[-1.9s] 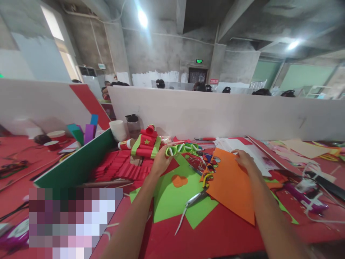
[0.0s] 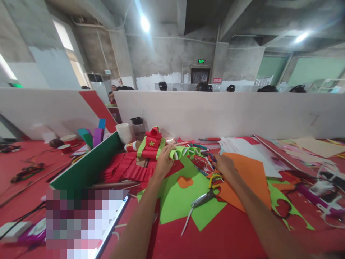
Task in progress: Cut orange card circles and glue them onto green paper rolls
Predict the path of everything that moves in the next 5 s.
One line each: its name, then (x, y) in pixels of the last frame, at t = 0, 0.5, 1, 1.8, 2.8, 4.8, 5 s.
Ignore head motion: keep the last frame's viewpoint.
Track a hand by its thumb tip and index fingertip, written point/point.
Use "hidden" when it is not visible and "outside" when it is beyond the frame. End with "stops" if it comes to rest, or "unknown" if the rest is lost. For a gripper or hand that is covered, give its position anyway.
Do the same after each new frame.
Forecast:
green paper rolls: (185, 152) (180, 156) (183, 154) (174, 146) stops
orange card sheet with holes: (245, 180) (245, 180) (245, 180) (243, 182) (243, 182) (176, 193) (169, 197)
left hand: (174, 157)/(177, 149) (165, 159)/(169, 150) (179, 161)/(172, 149) (173, 152)/(171, 146) (185, 178)/(187, 170) unknown
right hand: (214, 162)/(214, 160) (214, 162)/(215, 160) (221, 162)/(220, 162) (233, 159)/(237, 153) (233, 158)/(235, 153) (200, 152)/(202, 146) (196, 168)/(193, 160)

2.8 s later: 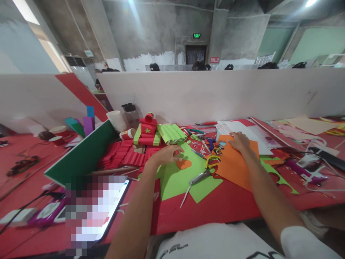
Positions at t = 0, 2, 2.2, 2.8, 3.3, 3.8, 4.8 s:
orange card sheet with holes: (237, 161) (173, 174) (168, 178) (172, 185) (171, 182) (172, 186) (172, 202)
orange card circle: (182, 163) hidden hidden (172, 145) (179, 150) (184, 154) (181, 153)
right hand: (228, 140)/(230, 135) (196, 136)/(198, 129) (193, 151)/(190, 144) (189, 157)/(189, 155) (186, 162)/(188, 158) (187, 166)/(191, 161) (192, 164)/(184, 162)

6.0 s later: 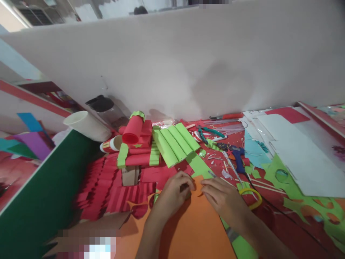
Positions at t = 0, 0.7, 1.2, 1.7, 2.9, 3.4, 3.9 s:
left hand: (187, 189)/(194, 193) (184, 182)/(192, 184) (189, 212)/(199, 198) (201, 215)/(203, 196) stops
right hand: (207, 191)/(201, 196) (204, 190)/(202, 188) (205, 190)/(201, 185) (206, 188)/(201, 184) (235, 168)/(234, 167) (215, 181)/(210, 173) (217, 174)/(213, 169)

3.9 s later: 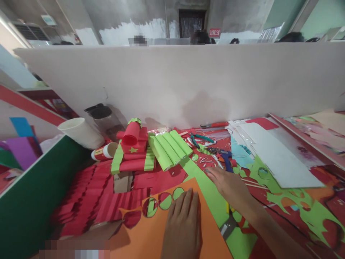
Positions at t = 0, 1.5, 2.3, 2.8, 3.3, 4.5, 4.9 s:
gray pen: (210, 175) (207, 177) (209, 180) (209, 180) (210, 180) (208, 183) (209, 183)
left hand: (195, 215)/(199, 196) (197, 210)/(200, 194) (198, 209)/(201, 191) (199, 208)/(200, 192) (198, 208)/(200, 193) (188, 213)/(196, 195) (188, 213)/(196, 196)
right hand: (210, 175)/(205, 171) (197, 181)/(197, 185) (199, 182)/(200, 186) (200, 182)/(201, 186) (201, 183)/(203, 188) (200, 189)/(202, 192) (199, 190)/(201, 193)

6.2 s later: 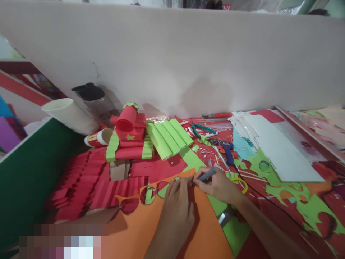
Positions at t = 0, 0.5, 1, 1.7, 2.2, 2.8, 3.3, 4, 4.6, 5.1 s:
gray pen: (205, 176) (204, 177) (210, 173) (209, 161) (194, 169) (193, 171) (192, 171) (193, 170) (193, 170) (194, 167)
left hand: (185, 203)/(194, 188) (185, 204)/(194, 187) (185, 204)/(195, 183) (204, 200)/(202, 189) (208, 200)/(204, 184) (211, 199)/(206, 185) (209, 200)/(205, 185) (208, 198)/(203, 183) stops
right hand: (197, 183)/(195, 185) (196, 184)/(193, 185) (200, 178)/(201, 181) (199, 167)/(202, 169) (190, 175)/(192, 177) (190, 177)/(192, 180) (189, 177)/(191, 180) (188, 176)/(189, 179) (188, 174)/(189, 178) (188, 172)/(189, 175)

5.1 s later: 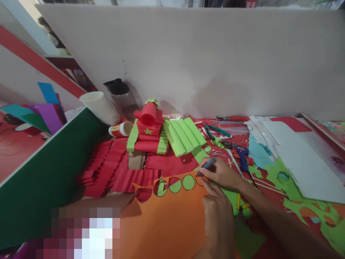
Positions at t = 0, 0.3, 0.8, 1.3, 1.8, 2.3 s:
right hand: (200, 171)/(201, 174) (201, 168)/(202, 172) (201, 168)/(203, 173) (202, 166)/(204, 172) (204, 167)/(206, 170) (206, 167)/(209, 170)

